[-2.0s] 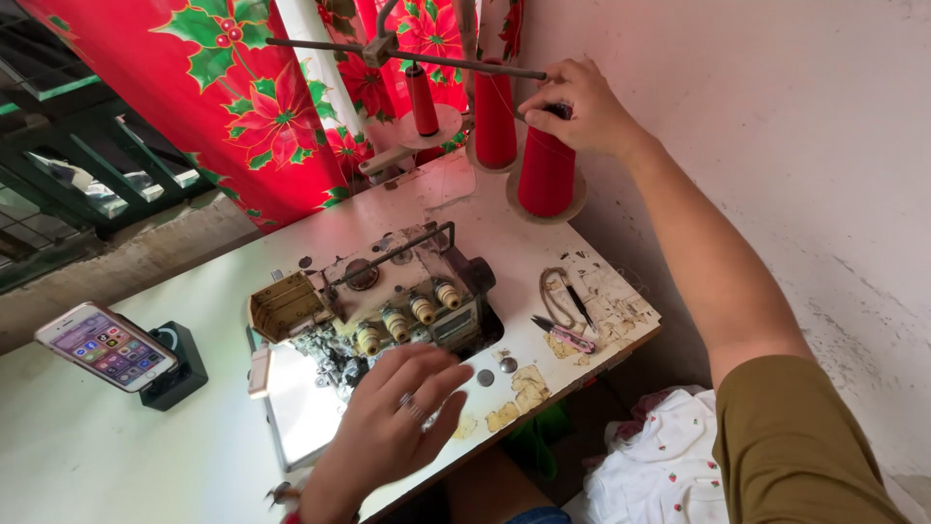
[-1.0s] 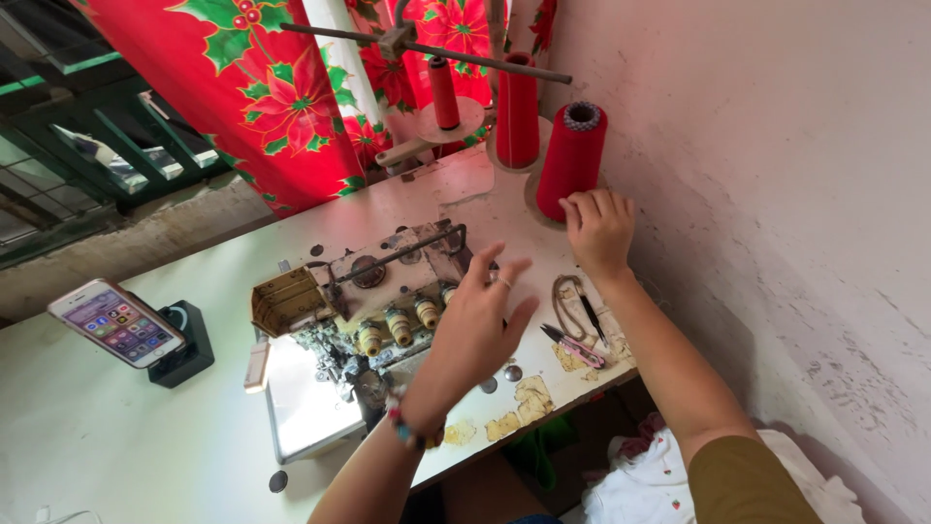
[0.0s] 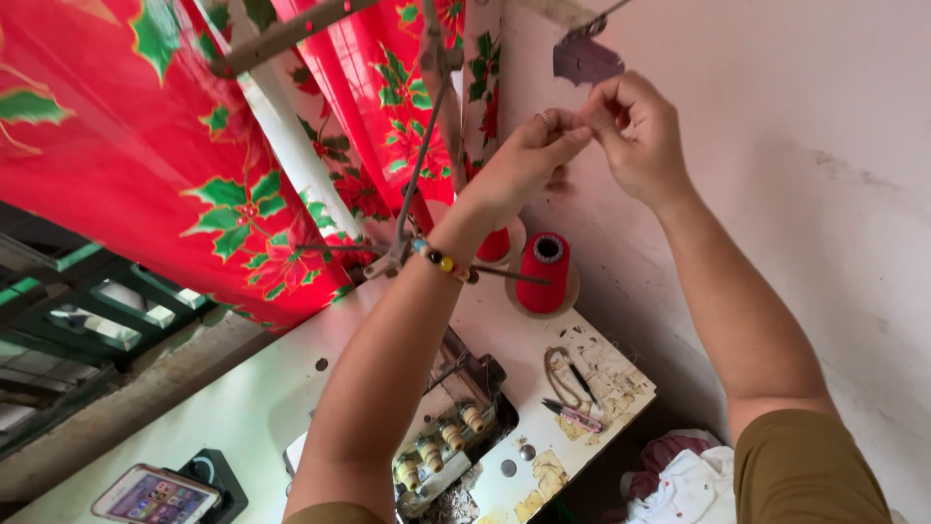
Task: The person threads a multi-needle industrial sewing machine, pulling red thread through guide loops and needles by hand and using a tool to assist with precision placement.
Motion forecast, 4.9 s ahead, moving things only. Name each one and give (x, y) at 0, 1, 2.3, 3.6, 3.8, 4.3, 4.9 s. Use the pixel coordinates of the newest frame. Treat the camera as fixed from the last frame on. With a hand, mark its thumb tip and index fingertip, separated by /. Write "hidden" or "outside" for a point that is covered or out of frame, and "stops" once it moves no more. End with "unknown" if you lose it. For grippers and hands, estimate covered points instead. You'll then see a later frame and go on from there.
red thread: (585, 127) (584, 56) (564, 242) (675, 359) (666, 365) (662, 334) (597, 396)
white thread: hidden hidden hidden (566, 325) (561, 334) (549, 318) (537, 324)
left hand: (588, 130)/(590, 135) (568, 46)/(576, 48) (485, 216)/(487, 185) (663, 383)/(633, 381) (674, 365)/(629, 381) (652, 407)/(630, 389) (580, 375)/(561, 398)
right hand: (580, 101)/(589, 116) (592, 55)/(606, 45) (572, 266)/(572, 262) (682, 355)/(682, 347) (657, 362)/(658, 354) (653, 334)/(650, 334) (614, 387)/(607, 395)

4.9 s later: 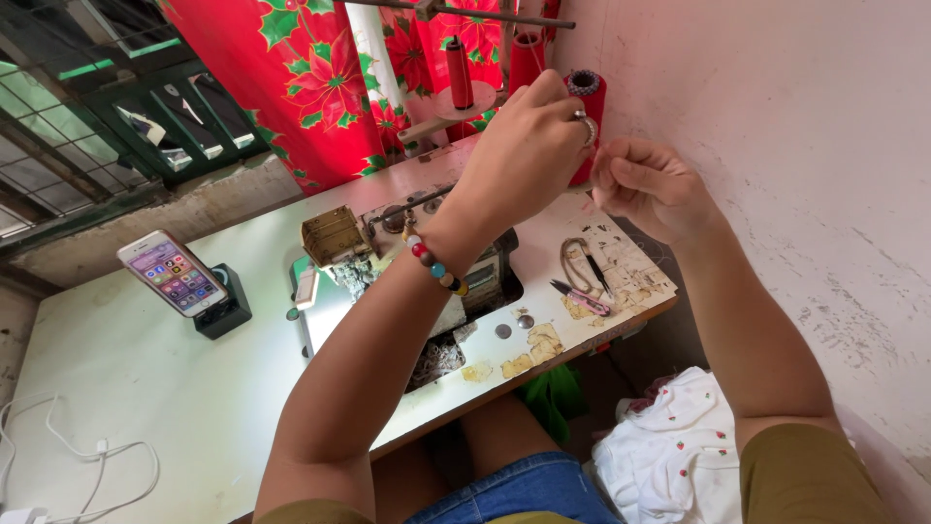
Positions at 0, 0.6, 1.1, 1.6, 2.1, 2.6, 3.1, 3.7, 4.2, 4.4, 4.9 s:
red thread: (595, 172) (582, 171) (564, 165) (574, 160) (570, 170) (591, 158) hidden hidden hidden hidden hidden
white thread: (541, 64) (594, 104) (570, 119) (586, 107) (582, 116) hidden hidden hidden hidden hidden hidden
left hand: (580, 143)/(554, 165) (579, 177)/(574, 163) (563, 177)/(563, 170) (516, 217)/(555, 155) (554, 222)/(520, 168) (528, 238)/(527, 245) (529, 384)/(539, 341) (435, 462)/(436, 446) (276, 424)/(270, 437) (320, 418)/(312, 410) (344, 390)/(337, 382)
right hand: (615, 168)/(606, 176) (566, 226)/(583, 205) (560, 171)/(564, 160) (582, 155)/(587, 158) (577, 163)/(581, 162) (598, 142)/(605, 142) (618, 176)/(588, 155) (440, 370)/(409, 370) unknown

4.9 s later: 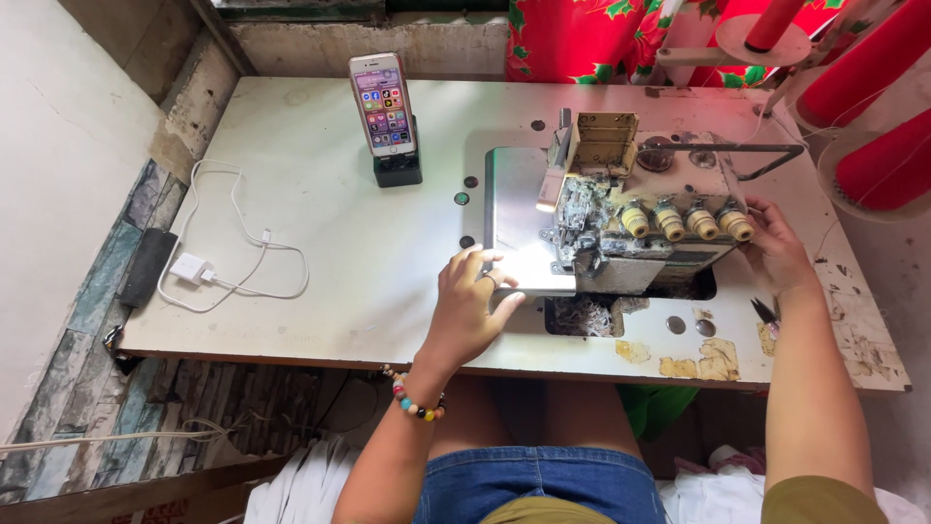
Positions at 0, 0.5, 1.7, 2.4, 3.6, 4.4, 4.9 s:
left hand: (518, 296)/(512, 285) (539, 242)/(532, 225) (544, 244)/(538, 236) (540, 240)/(538, 232) (529, 212)/(526, 206) (569, 226)/(562, 233) (525, 237)/(527, 230)
right hand: (744, 220)/(741, 200) (751, 211)/(739, 201) (801, 221)/(792, 233) (782, 390)/(792, 390) (558, 114)/(548, 104) (814, 255)/(803, 266) (758, 266)/(760, 275)

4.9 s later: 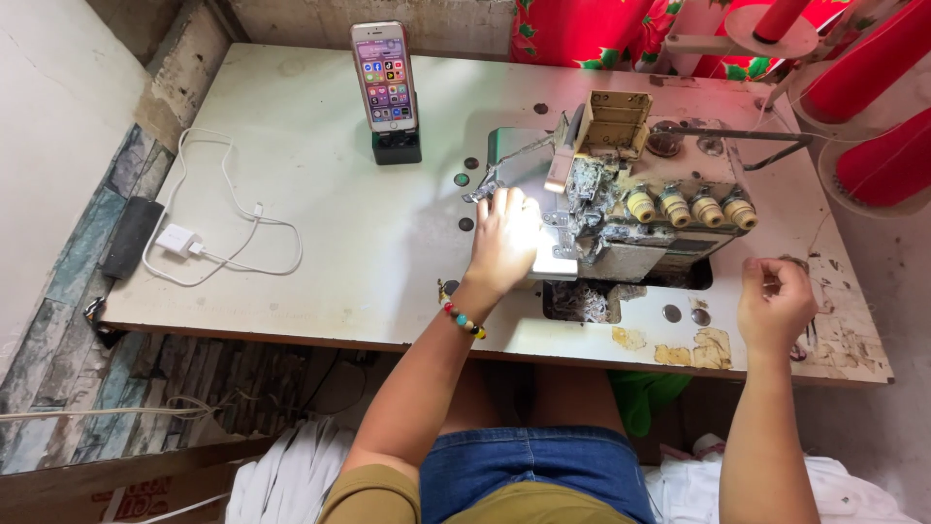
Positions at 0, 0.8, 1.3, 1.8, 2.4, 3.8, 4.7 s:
pink thread snips: (765, 316) (766, 317) (775, 299) (614, 267) (566, 263) (593, 394) (732, 319)
left hand: (525, 224)/(527, 217) (570, 230)/(564, 226) (557, 221)/(550, 232) (556, 225)/(545, 236) (561, 223)/(547, 234) (584, 248)/(556, 239) (570, 238)/(583, 256)
right hand: (753, 262)/(756, 270) (765, 323)/(775, 312) (772, 303)/(781, 298) (600, 274)/(617, 256) (563, 268)/(574, 256) (602, 408)/(591, 389) (724, 225)/(706, 195)

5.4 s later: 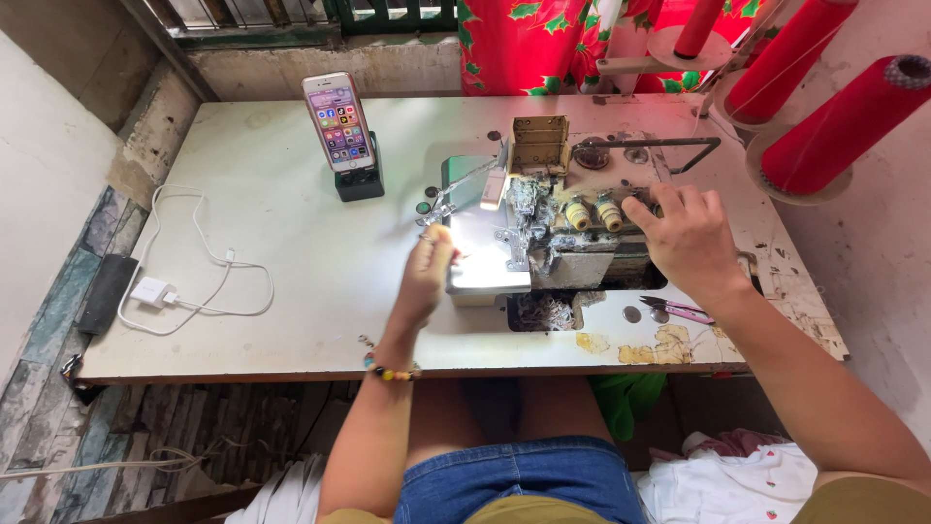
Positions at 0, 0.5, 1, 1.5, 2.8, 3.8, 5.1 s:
pink thread snips: (679, 310) (679, 310) (679, 310) (679, 310) (679, 310) (665, 311) (505, 373)
red thread: hidden hidden hidden (392, 271) (346, 294) (416, 274) (436, 301)
white thread: (474, 256) (307, 316) (320, 298) (331, 283) (193, 340) hidden hidden
left hand: (443, 237)/(457, 249) (166, 314)/(178, 323) (423, 291)/(398, 262) (288, 298)/(288, 329) (136, 356)/(171, 392) (421, 297)/(422, 309) (442, 349)/(446, 376)
right hand: (654, 216)/(632, 204) (664, 214)/(633, 203) (663, 215)/(633, 202) (665, 215)/(634, 202) (666, 216)/(634, 202) (669, 319)/(672, 314) (485, 375)/(470, 356)

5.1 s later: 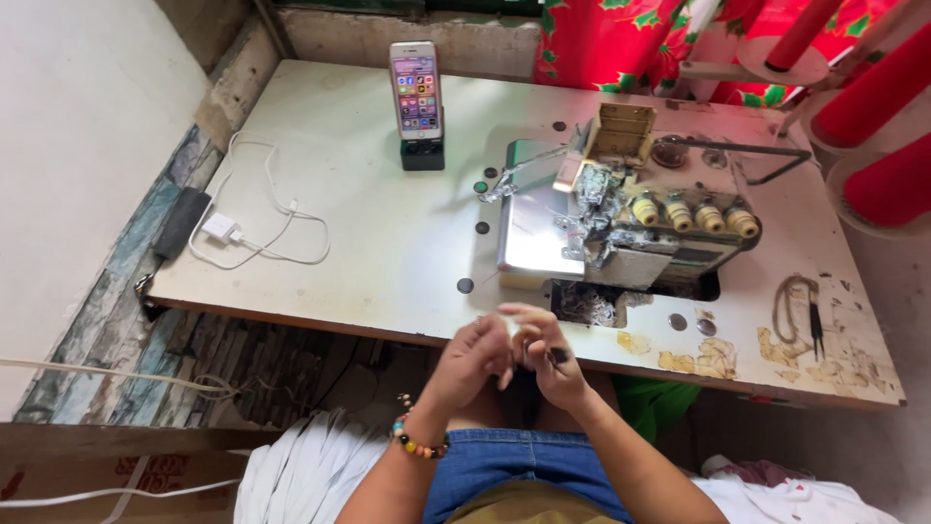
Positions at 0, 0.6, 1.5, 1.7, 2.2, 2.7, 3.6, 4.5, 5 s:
pink thread snips: (554, 357) (635, 292) (584, 337) (596, 323) (632, 282) (635, 261) (615, 303) (639, 229) (641, 229)
thin pale needle thread: hidden hidden hidden hidden hidden hidden (591, 250) (544, 347) (518, 346)
left hand: (494, 323)/(493, 350) (620, 343)/(603, 310) (559, 308)/(547, 303) (541, 255)/(535, 248) (600, 214)/(581, 212) (584, 233)/(576, 240) (589, 279)/(597, 274) (533, 427)/(520, 433) (494, 412)/(489, 431)
right hand: (535, 355)/(518, 336) (616, 287)/(612, 282) (576, 330)/(572, 321) (588, 310)/(591, 314) (612, 269)/(612, 255) (607, 250)/(607, 237) (599, 295)/(595, 297) (669, 244)/(664, 187) (667, 221)/(663, 190)

